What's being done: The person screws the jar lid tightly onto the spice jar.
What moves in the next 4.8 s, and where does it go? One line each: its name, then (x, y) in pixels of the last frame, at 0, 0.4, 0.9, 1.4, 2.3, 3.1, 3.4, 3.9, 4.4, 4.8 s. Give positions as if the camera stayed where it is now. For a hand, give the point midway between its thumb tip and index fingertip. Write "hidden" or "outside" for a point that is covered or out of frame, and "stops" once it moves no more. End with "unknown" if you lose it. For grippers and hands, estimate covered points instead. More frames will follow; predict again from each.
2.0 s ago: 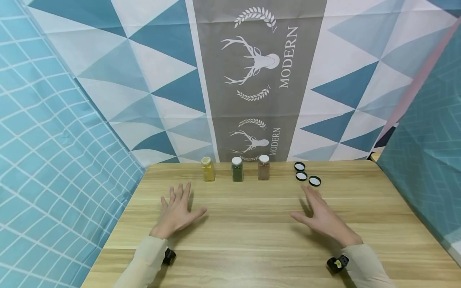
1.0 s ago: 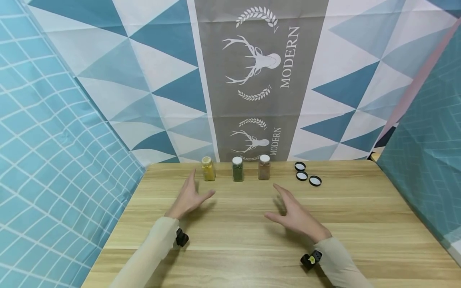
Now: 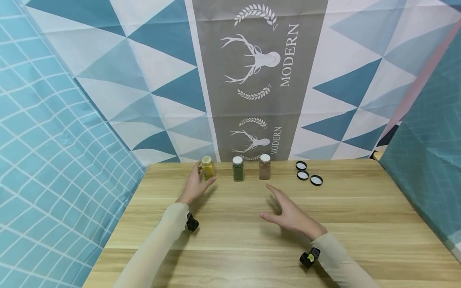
glass jar of yellow spice: (208, 169) (208, 168) (208, 168) (208, 168) (212, 174) (214, 181) (214, 183) (216, 186) (218, 188) (220, 190)
left hand: (203, 170) (204, 167) (204, 164) (204, 164) (206, 171) (207, 177) (208, 180) (210, 183) (212, 186) (214, 188)
right hand: (260, 200) (260, 204) (259, 206) (259, 206) (258, 204) (254, 199) (252, 194) (245, 189) (232, 187) (226, 186)

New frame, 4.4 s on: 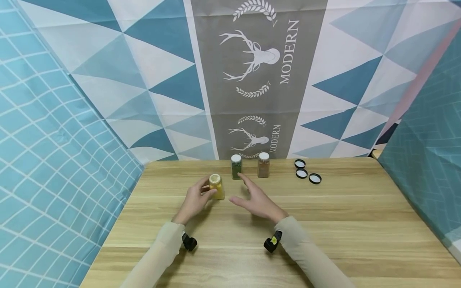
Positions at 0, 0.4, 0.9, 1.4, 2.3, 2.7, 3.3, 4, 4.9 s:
glass jar of yellow spice: (216, 186) (219, 189) (220, 192) (221, 192) (224, 194) (226, 195) (230, 197) (237, 202) (240, 204)
left hand: (211, 184) (212, 186) (215, 190) (215, 189) (218, 193) (220, 194) (225, 197) (231, 203) (235, 204)
right hand: (231, 186) (225, 184) (221, 186) (218, 188) (220, 189) (223, 191) (228, 194) (235, 200) (239, 201)

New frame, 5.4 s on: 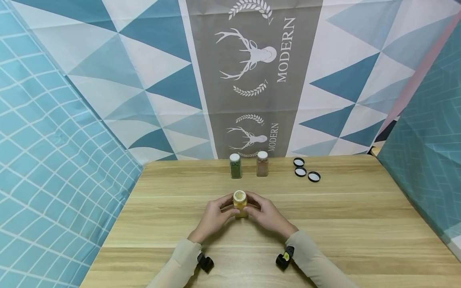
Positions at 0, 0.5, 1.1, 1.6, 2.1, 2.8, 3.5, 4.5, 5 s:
glass jar of yellow spice: (241, 204) (242, 205) (243, 205) (246, 205) (248, 206) (251, 207) (255, 207) (259, 207) (260, 208)
left hand: (236, 204) (237, 205) (239, 205) (241, 206) (244, 207) (247, 207) (250, 208) (255, 207) (255, 207)
right hand: (239, 201) (240, 202) (242, 202) (243, 204) (245, 205) (248, 205) (252, 206) (256, 207) (257, 208)

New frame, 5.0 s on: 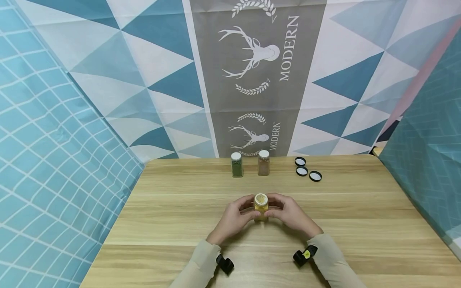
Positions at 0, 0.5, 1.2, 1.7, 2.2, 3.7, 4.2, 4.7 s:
right hand: (258, 207) (258, 208) (262, 207) (282, 198) (301, 180) (317, 154) (311, 171) (309, 177)

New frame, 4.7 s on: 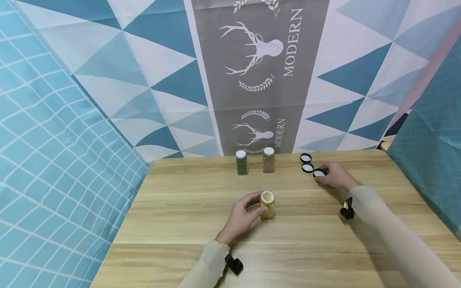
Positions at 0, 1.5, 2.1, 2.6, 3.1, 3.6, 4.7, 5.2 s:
black jar lid with white liner: (320, 174) (325, 164) (322, 167) (317, 169) (311, 174) (305, 178) (293, 186) (290, 188)
right hand: (315, 174) (322, 164) (321, 166) (314, 170) (307, 175) (301, 178) (288, 187) (285, 189)

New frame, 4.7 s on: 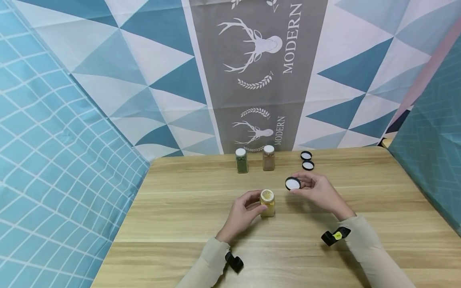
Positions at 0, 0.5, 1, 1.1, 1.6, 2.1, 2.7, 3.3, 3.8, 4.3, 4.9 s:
black jar lid with white liner: (292, 184) (289, 187) (287, 190) (286, 190) (286, 191) (283, 193) stops
right hand: (288, 186) (285, 188) (283, 192) (282, 192) (281, 192) (278, 195) stops

